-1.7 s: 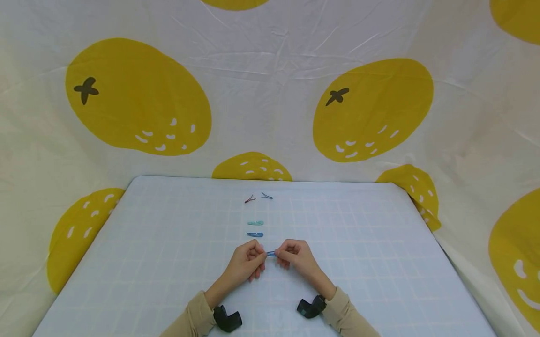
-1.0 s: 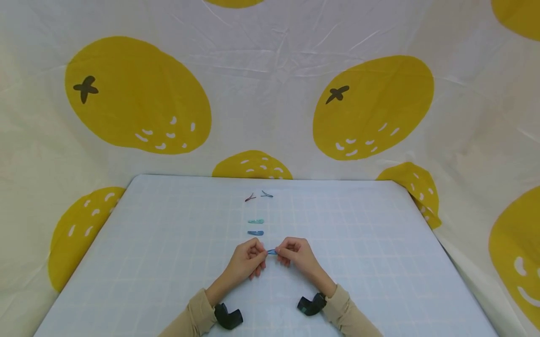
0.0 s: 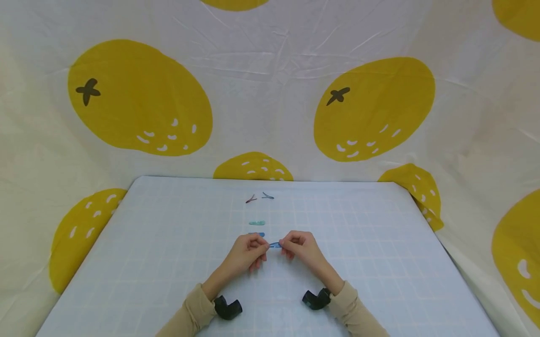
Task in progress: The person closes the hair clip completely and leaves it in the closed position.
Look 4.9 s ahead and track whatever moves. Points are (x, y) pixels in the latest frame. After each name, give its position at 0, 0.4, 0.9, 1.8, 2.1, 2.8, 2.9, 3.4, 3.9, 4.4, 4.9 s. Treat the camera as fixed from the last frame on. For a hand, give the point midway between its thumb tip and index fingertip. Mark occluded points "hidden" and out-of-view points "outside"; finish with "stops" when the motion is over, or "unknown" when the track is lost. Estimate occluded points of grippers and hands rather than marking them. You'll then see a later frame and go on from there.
blue snap hair clip: (274, 245) (276, 233) (277, 219) (276, 223) stops
left hand: (268, 250) (269, 236) (269, 221) (269, 224) (268, 226) (269, 226) (269, 225) (268, 214) (263, 197) stops
right hand: (280, 247) (281, 234) (282, 218) (280, 223) (279, 224) (280, 223) (280, 223) (280, 214) (277, 202) (274, 198) (273, 198)

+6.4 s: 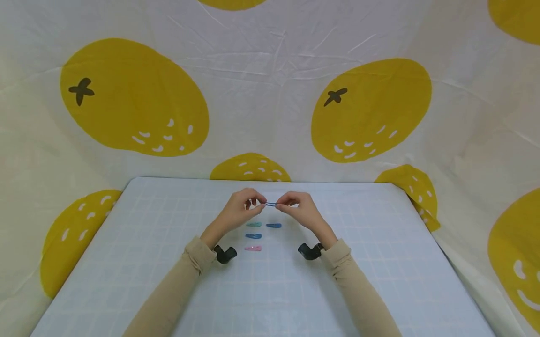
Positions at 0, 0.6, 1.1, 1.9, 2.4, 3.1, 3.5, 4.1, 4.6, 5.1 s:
blue snap hair clip: (271, 204) (271, 226) (271, 248) (270, 259) (269, 261) (270, 262) (270, 262) (269, 259) (270, 257) (271, 255)
left hand: (264, 206) (264, 232) (263, 253) (261, 263) (260, 266) (260, 267) (262, 266) (262, 263) (264, 261) (264, 259)
right hand: (275, 206) (278, 231) (275, 253) (276, 263) (277, 264) (277, 267) (276, 267) (276, 263) (275, 261) (278, 256)

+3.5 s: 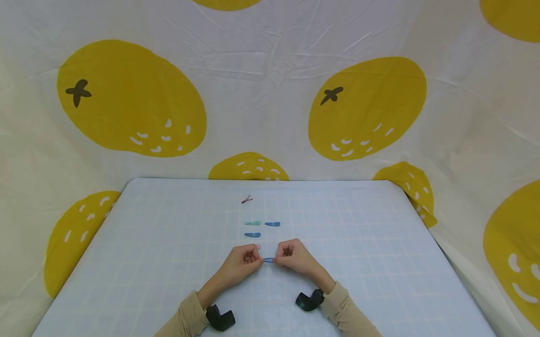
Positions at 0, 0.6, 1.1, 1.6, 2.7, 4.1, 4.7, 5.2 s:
blue snap hair clip: (268, 260) (268, 257) (269, 255) (269, 253) (267, 235) (272, 227) (273, 229) (273, 234)
left hand: (261, 265) (261, 262) (263, 259) (262, 257) (261, 239) (266, 230) (266, 233) (266, 235)
right hand: (275, 265) (275, 261) (274, 259) (276, 254) (274, 235) (279, 228) (279, 231) (278, 233)

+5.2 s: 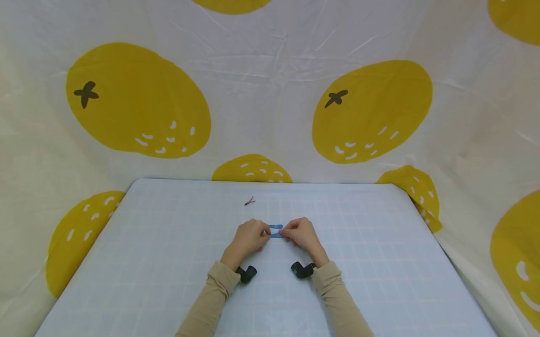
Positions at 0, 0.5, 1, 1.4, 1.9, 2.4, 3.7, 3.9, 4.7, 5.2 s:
left hand: (269, 237) (268, 237) (268, 238) (267, 237) (267, 238) (265, 236) (254, 226) (252, 222) (243, 203) (248, 201)
right hand: (281, 235) (280, 236) (280, 235) (280, 236) (280, 236) (280, 235) (282, 217) (281, 212) (266, 196) (259, 198)

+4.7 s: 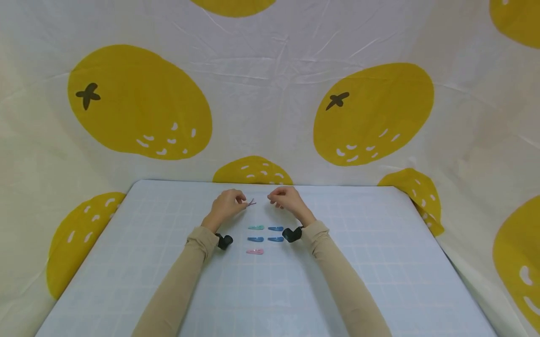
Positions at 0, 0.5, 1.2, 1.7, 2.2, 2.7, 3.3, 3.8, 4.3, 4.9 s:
dark red snap hair clip: (251, 203) (253, 202) (254, 201) (257, 196) (259, 191) (262, 190) (264, 201) (265, 211) (266, 227) (268, 243)
left hand: (244, 205) (249, 203) (250, 204) (253, 198) (256, 193) (261, 190) (260, 196) (260, 211) (261, 228) (262, 247)
right hand: (267, 198) (260, 200) (257, 201) (259, 197) (258, 196) (261, 195) (265, 203) (268, 212) (270, 227) (272, 247)

